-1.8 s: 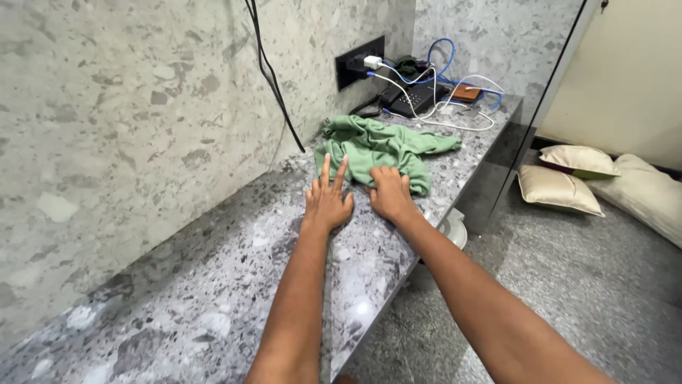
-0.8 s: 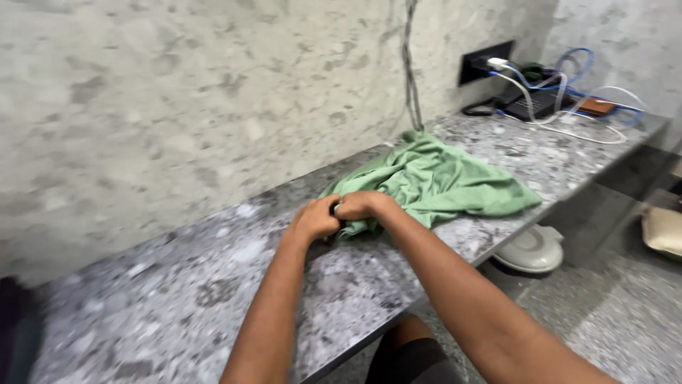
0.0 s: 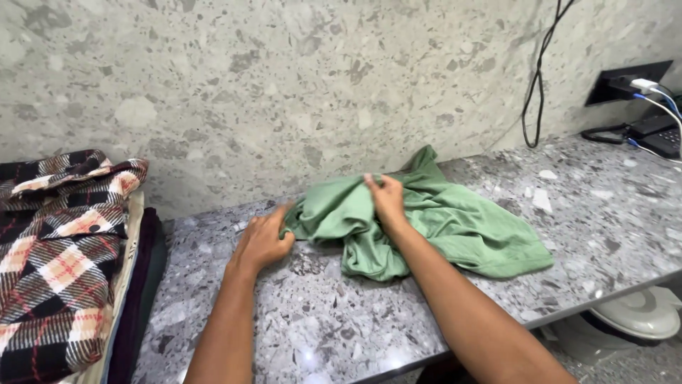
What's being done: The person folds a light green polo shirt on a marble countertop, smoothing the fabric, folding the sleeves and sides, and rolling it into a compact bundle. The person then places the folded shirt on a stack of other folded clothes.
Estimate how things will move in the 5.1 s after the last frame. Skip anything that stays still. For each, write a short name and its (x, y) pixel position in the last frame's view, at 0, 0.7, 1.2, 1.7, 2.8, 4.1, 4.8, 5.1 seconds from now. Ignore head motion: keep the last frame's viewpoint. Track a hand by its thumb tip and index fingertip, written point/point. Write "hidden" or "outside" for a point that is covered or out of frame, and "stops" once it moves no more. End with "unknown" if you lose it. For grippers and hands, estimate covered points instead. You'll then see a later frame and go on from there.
light green polo shirt: (416, 222) (399, 223) (376, 240) (335, 237) (306, 232) (335, 211) (392, 180) (371, 226)
left hand: (289, 235)/(284, 200) (279, 211)/(281, 189) (292, 221)/(294, 205) (238, 201)/(255, 187) (284, 230)/(304, 207) (295, 173)/(313, 188) (326, 168)/(323, 162) (371, 112)/(389, 115)
right hand: (367, 177)/(367, 185) (372, 186)/(380, 162) (377, 194)/(380, 188) (369, 228)/(360, 217) (360, 229)/(358, 221) (385, 158)/(403, 178) (456, 96)/(447, 107) (404, 190)/(390, 215)

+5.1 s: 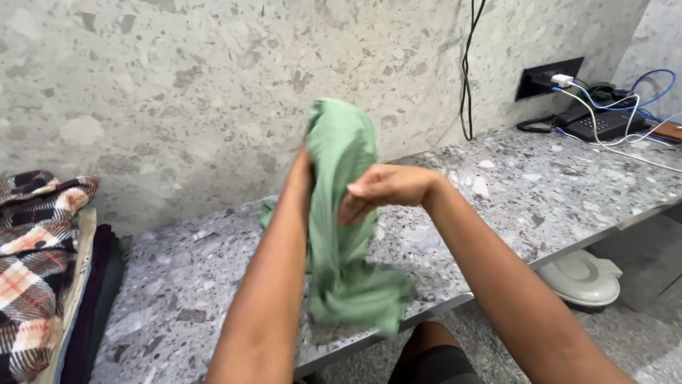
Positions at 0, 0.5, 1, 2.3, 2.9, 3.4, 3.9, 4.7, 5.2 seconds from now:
light green polo shirt: (339, 229) (292, 226) (307, 258) (317, 225) (330, 246) (335, 261) (332, 281) (339, 280) (339, 272)
left hand: (327, 123)/(345, 124) (222, 202)/(228, 205) (180, 207)/(201, 216) (221, 272)/(242, 259) (242, 215)/(248, 201) (261, 217)/(251, 202) (241, 225)/(228, 224) (280, 243)/(275, 245) (287, 229)/(298, 229)
right hand: (353, 190)/(345, 215) (355, 215)/(349, 205) (393, 169)/(387, 170) (356, 229)/(347, 212) (382, 264)/(370, 227) (402, 177)/(417, 171) (398, 192)/(404, 174) (405, 162)/(404, 159) (402, 160)/(411, 156)

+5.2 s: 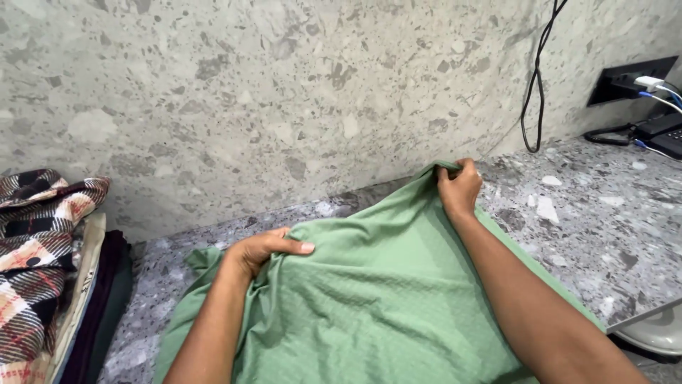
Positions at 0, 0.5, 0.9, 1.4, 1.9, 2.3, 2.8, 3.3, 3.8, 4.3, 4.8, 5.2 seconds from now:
light green polo shirt: (368, 299) (366, 300) (356, 288) (369, 287) (354, 299) (355, 304) (358, 289) (355, 289) (347, 291) (353, 289) (348, 296) (353, 301)
left hand: (311, 250)/(322, 246) (291, 227)/(302, 232) (235, 198)/(242, 186) (271, 227)/(243, 204) (232, 260)/(207, 238) (241, 246)/(217, 251) (235, 231)/(200, 232) (296, 237)/(285, 215) (242, 250)/(218, 225) (298, 231)/(281, 217) (300, 250)/(271, 227) (329, 239)/(317, 218)
right hand: (445, 167)/(457, 162) (435, 168)/(452, 167) (438, 174)/(443, 159) (402, 197)/(414, 178) (416, 207)/(429, 185) (414, 219)/(428, 191) (406, 204)/(423, 180) (310, 239)/(311, 213) (428, 199)/(441, 177) (386, 203)/(402, 177) (413, 220)/(434, 189) (336, 231)/(334, 207)

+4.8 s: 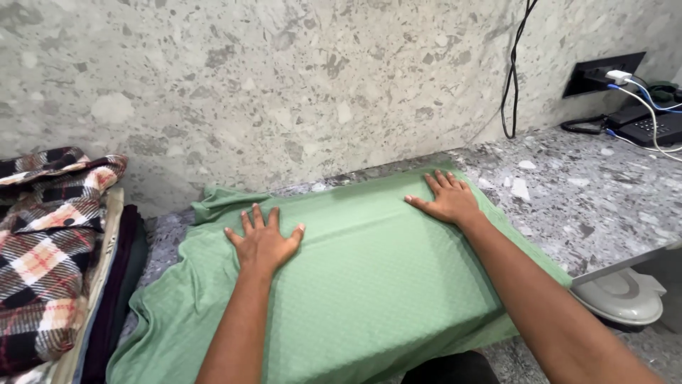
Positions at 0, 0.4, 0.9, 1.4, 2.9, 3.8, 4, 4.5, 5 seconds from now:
left hand: (302, 228)/(273, 208) (328, 218)/(317, 200) (265, 224)/(247, 203) (263, 225)/(241, 204) (319, 218)/(305, 202) (290, 258)/(264, 233) (286, 249)/(262, 224) (275, 225)/(259, 206) (311, 261)/(290, 240)
right hand: (407, 201)/(427, 173) (334, 212)/(333, 190) (408, 190)/(416, 170) (411, 184)/(422, 164) (344, 209)/(353, 184) (417, 224)/(427, 195) (413, 218)/(422, 189) (399, 197)/(408, 173) (406, 245)/(419, 212)

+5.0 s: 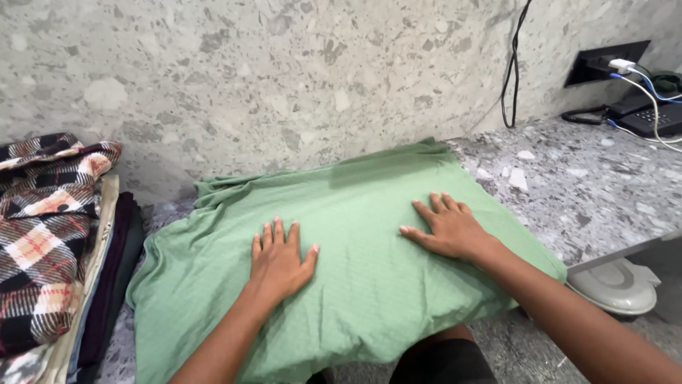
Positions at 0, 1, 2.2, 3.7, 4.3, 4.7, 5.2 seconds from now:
light green polo shirt: (341, 256) (343, 249) (333, 247) (324, 232) (323, 232) (323, 235) (331, 242)
left hand: (311, 246)/(291, 225) (335, 233)/(315, 209) (313, 269)/(302, 236) (280, 300)/(291, 277) (204, 301)/(231, 274) (184, 324)/(219, 287) (155, 342)/(187, 315)
right hand: (405, 232)/(417, 201) (366, 227)/(375, 195) (458, 196)/(465, 174) (454, 231)/(434, 222) (471, 227)/(450, 222) (518, 229)/(491, 226) (535, 223)/(506, 221)

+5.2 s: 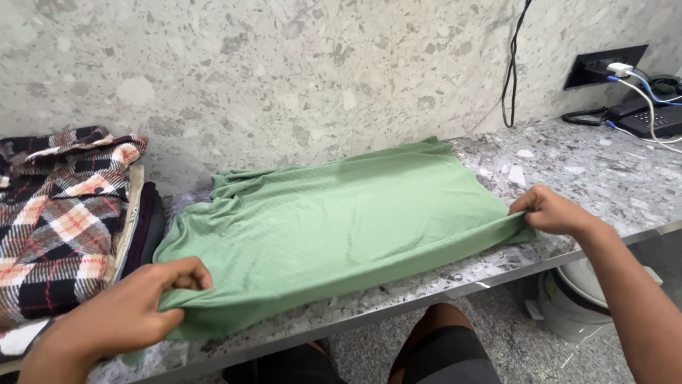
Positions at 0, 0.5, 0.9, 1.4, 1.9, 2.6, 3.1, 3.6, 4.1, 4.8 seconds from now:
light green polo shirt: (336, 233) (347, 231) (353, 240) (353, 238) (353, 239) (354, 241) (353, 241) (353, 247) (356, 256) (350, 256)
left hand: (175, 313)/(204, 291) (261, 280)/(240, 286) (233, 325)/(240, 282) (197, 341)/(208, 323) (185, 295)/(196, 312) (211, 284)/(194, 309) (220, 271)/(210, 270) (264, 228)/(258, 218) (278, 237)/(270, 220) (262, 216)/(257, 217)
right hand: (534, 220)/(507, 218) (305, 322)/(290, 263) (275, 289)/(277, 302) (285, 290)/(284, 291) (271, 261)/(281, 255) (284, 265)/(298, 268) (290, 269)/(301, 257) (356, 202)/(364, 179) (377, 212)/(382, 187) (373, 216)/(381, 192)

